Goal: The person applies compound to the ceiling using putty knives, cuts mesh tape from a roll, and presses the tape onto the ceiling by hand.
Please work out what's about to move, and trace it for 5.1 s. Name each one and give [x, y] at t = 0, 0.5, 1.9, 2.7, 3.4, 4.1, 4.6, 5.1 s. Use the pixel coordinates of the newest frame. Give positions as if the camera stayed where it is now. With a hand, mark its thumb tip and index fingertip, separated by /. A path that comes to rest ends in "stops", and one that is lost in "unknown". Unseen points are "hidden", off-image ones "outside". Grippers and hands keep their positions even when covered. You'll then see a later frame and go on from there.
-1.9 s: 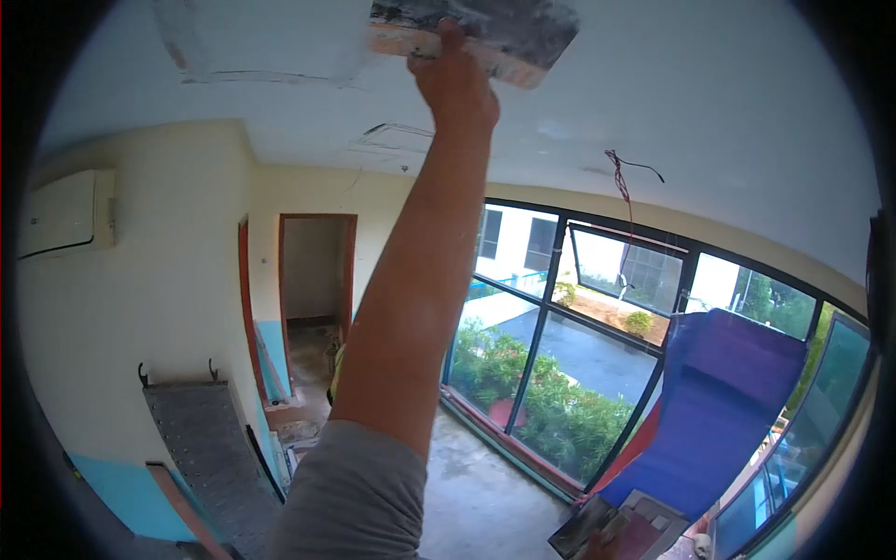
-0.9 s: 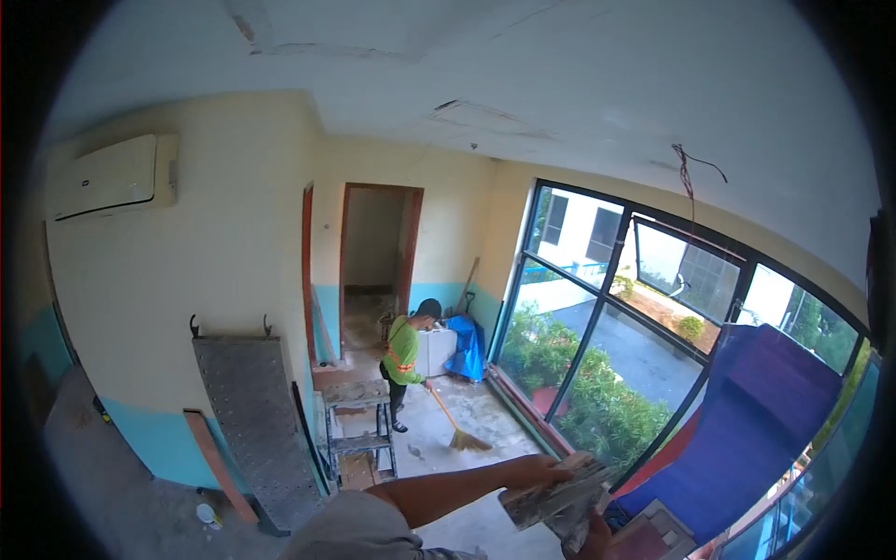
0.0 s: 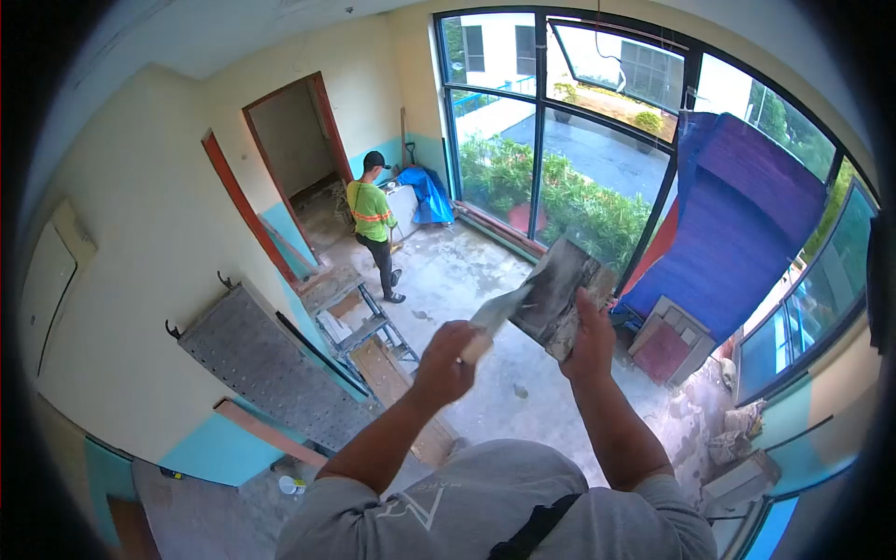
wide putty knife with wooden grip: [493, 316] [456, 267] hidden [448, 248] [420, 208] outside hidden hidden
smaller dark putty knife: [563, 295] [516, 328] [511, 313] [526, 256] [541, 186] [468, 253] [477, 260] [483, 271]
left hand: [471, 349]/[477, 333] [441, 303]/[447, 284] unknown
right hand: [585, 293]/[578, 280] [521, 337]/[533, 314] [521, 314]/[521, 310] [549, 249]/[540, 240] [553, 189]/[561, 178] [475, 258]/[484, 240] [484, 266]/[496, 251] [493, 276]/[502, 261]

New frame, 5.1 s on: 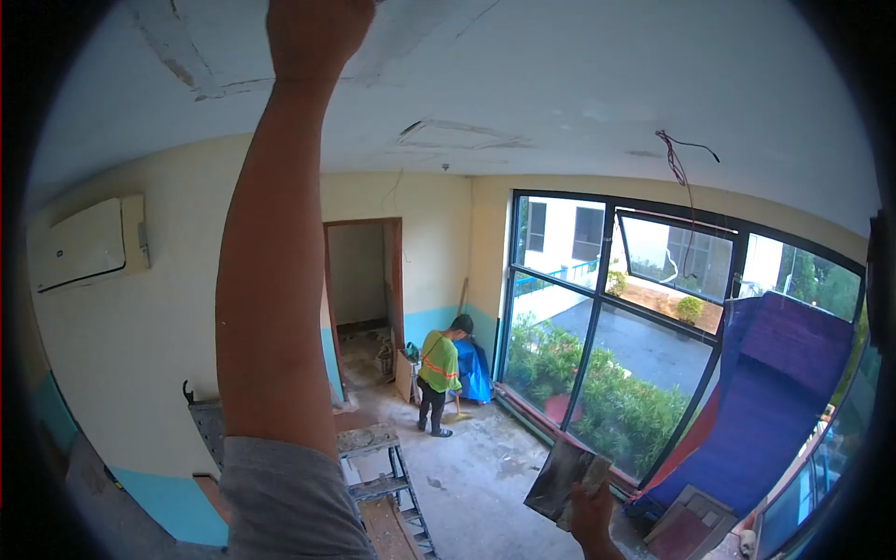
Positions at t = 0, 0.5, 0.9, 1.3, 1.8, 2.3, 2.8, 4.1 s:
wide putty knife with wooden grip: [383, 9] [414, 2] [379, 1] [298, 5] [547, 489] [516, 427] [493, 463] hidden
smaller dark putty knife: [566, 482] [562, 489] [579, 499] [580, 503] [574, 516] [601, 481] [612, 447] [490, 499]
left hand: outside outside outside outside/[239, 6] [560, 465]/[559, 459] [509, 452]/[497, 433] [475, 491]/[490, 479] unknown
right hand: [576, 487]/[584, 474] [573, 496]/[581, 483] [589, 503]/[597, 494] [593, 504]/[598, 495] [597, 500]/[585, 492] [621, 481]/[614, 472] [618, 460]/[626, 444] [497, 513]/[506, 493]

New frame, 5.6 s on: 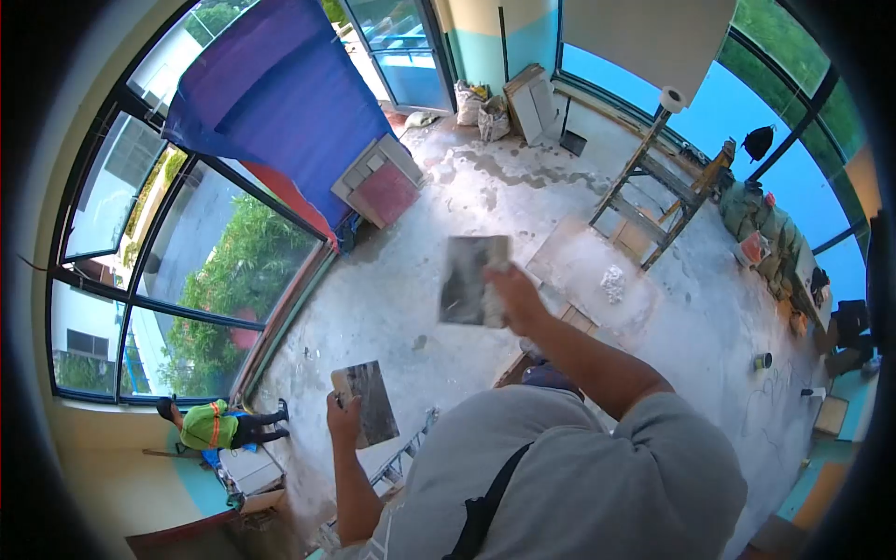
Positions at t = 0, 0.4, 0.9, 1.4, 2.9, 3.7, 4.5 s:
wide putty knife with wooden grip: [367, 403] [382, 439] [387, 369] [410, 279] [506, 316] [503, 320] [493, 270]
smaller dark putty knife: [475, 280] [593, 299] [524, 324] [521, 274] [674, 181] [662, 152] hidden
roll of white mesh tape: [673, 99] [673, 99] [673, 99] [673, 99] [673, 99] [673, 99] [609, 115]
left hand: [358, 400]/[341, 394] [380, 430]/[366, 423] [368, 360]/[381, 358] [411, 302]/[393, 285] [512, 314]/[498, 308] [509, 316]/[488, 306] [476, 254]/[472, 263]
right hand: [483, 271]/[480, 270] [598, 293]/[602, 296] [540, 320]/[531, 320] [542, 264]/[532, 263] [677, 187]/[677, 188] [673, 139]/[692, 138] [614, 120]/[614, 113]

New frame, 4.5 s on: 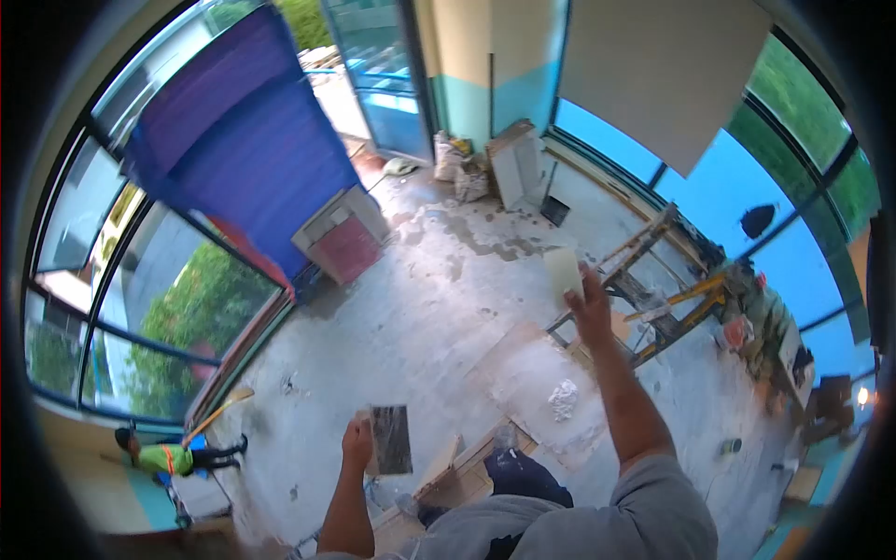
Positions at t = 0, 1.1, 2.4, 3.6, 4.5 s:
wide putty knife with wooden grip: [386, 440] outside outside outside outside
roll of white mesh tape: [564, 276] [241, 528] outside outside outside
left hand: [368, 423]/[366, 426] [248, 554]/[235, 536] outside outside outside
right hand: [567, 291]/[577, 265] [238, 528]/[245, 501] [193, 558]/[186, 540] [218, 528]/[221, 539] outside/[193, 549]

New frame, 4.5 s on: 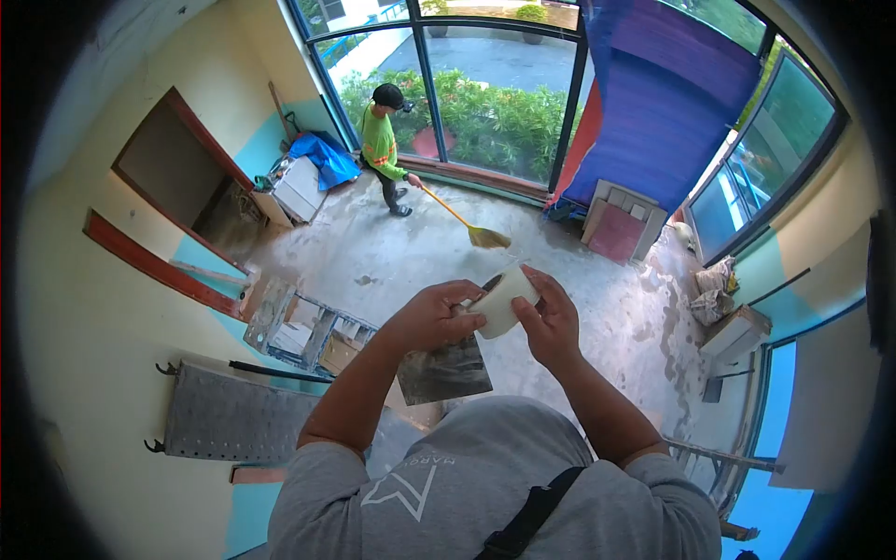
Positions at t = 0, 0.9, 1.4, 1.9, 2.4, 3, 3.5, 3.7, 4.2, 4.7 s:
wide putty knife with wooden grip: [444, 368] [398, 355] [397, 355] [395, 354] [399, 361] [402, 351] [403, 350] [397, 351] [375, 323] [304, 269]
roll of white mesh tape: [503, 301] [445, 289] [447, 287] [442, 288] [447, 292] [454, 284] [449, 283] [445, 286] [435, 273] [415, 263]
left hand: [480, 322]/[485, 305] [426, 304]/[427, 292] [428, 307]/[429, 293] [428, 310]/[428, 292] [429, 307]/[431, 291] [432, 306]/[438, 288] [434, 298]/[437, 283] [430, 298]/[434, 283] [401, 269]/[407, 246] [379, 285]/[402, 262]
right hand: [518, 302]/[524, 272] [450, 295]/[461, 267] [452, 301]/[464, 267] [455, 301]/[463, 269] [461, 296]/[471, 273] [446, 298]/[471, 253] [458, 280]/[467, 257] [461, 281]/[469, 274] [465, 248]/[465, 257] [447, 245]/[446, 248]

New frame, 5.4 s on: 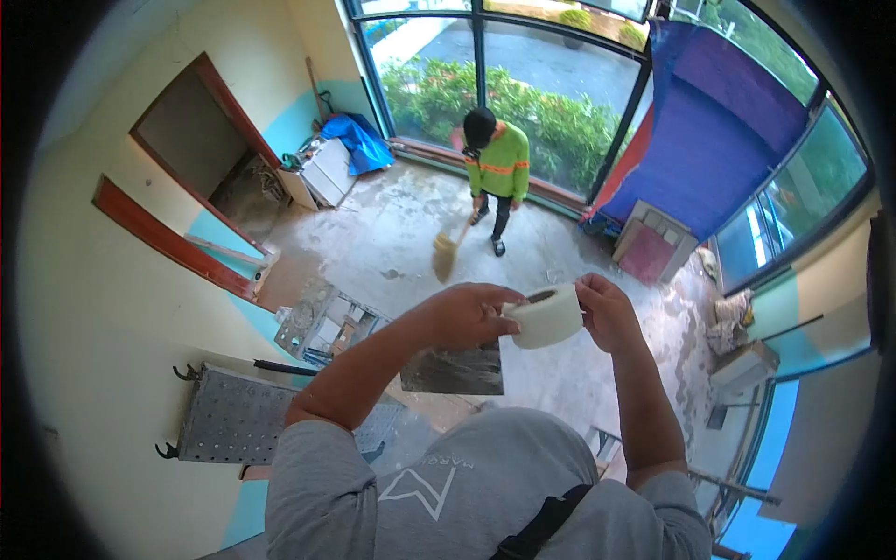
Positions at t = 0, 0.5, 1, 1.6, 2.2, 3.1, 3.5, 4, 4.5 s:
wide putty knife with wooden grip: [452, 367] [485, 390] [283, 281] hidden hidden [212, 256] [362, 381] [377, 383] [357, 325]
roll of white mesh tape: [543, 316] [580, 328] [584, 175] hidden hidden [217, 129] [382, 314] [411, 327] [441, 323]
left hand: [511, 331]/[518, 304] [544, 375]/[557, 334] [531, 297]/[548, 209] unknown
right hand: [579, 281]/[575, 289] [590, 287]/[580, 279] [773, 102]/[757, 108] unknown

